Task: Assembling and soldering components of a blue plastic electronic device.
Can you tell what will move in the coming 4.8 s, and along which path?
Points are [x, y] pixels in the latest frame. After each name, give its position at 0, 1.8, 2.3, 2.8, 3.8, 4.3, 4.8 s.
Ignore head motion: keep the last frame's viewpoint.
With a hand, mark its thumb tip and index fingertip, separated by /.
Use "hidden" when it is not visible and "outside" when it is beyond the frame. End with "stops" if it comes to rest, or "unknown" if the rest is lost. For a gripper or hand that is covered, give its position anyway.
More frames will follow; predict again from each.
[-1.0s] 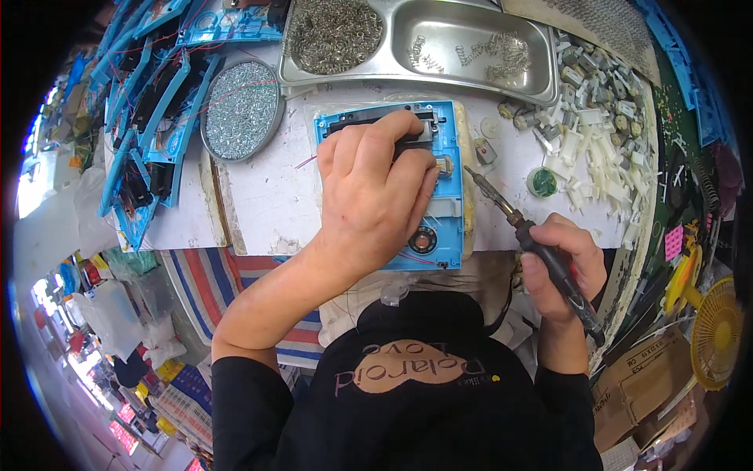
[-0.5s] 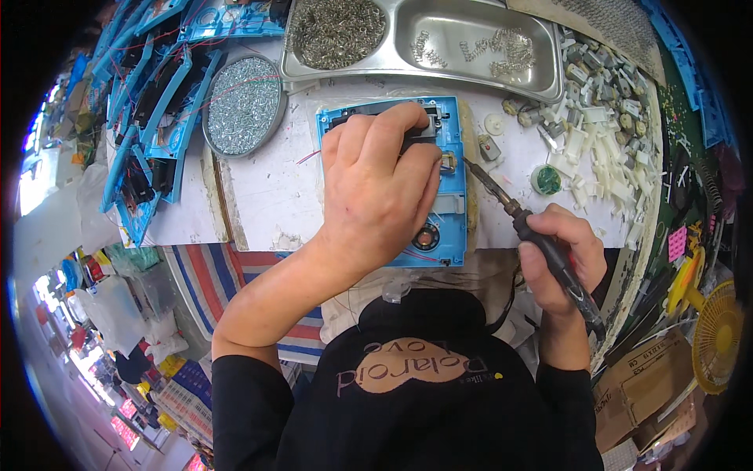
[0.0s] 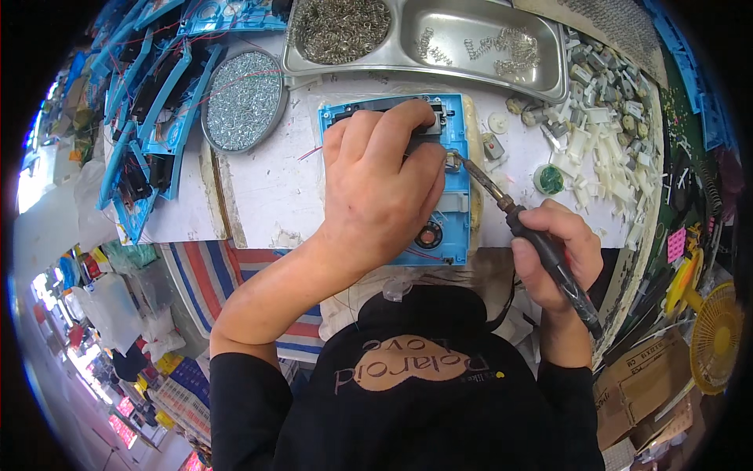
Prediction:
black-handled soldering iron: [531, 235] [545, 235] [545, 234] [548, 233] [466, 146] [457, 126] [452, 135]
left hand: [428, 165]/[439, 150] [426, 174]/[430, 158] [426, 174]/[430, 158] [399, 159]/[395, 116] [391, 153]/[385, 144] [396, 157]/[386, 142] [395, 167]/[391, 156]
right hand: [508, 240]/[523, 211] [527, 244]/[550, 211] [524, 243]/[548, 211] [528, 245]/[547, 216] [427, 179]/[427, 105] [411, 149]/[415, 76] [420, 156]/[407, 86]

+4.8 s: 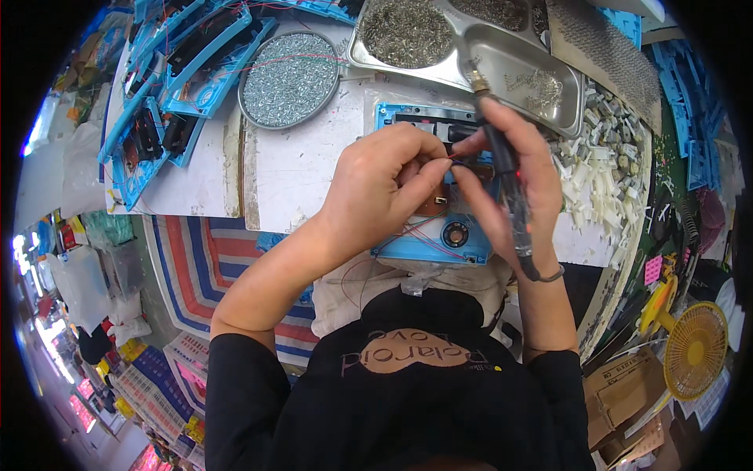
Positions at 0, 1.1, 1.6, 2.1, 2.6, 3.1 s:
black-handled soldering iron: [501, 151] [518, 227] [513, 223] [517, 222] [515, 219] [523, 227]
thin red and blue wires: [451, 158] [440, 149] stops
left hand: [439, 170]/[437, 160] [426, 153]/[419, 150] [429, 155]/[421, 151] stops
right hand: [464, 164]/[481, 104] [500, 233]/[517, 211] [494, 228]/[507, 209] [503, 225]/[514, 206] [501, 220]/[509, 198] [506, 230]/[519, 208]

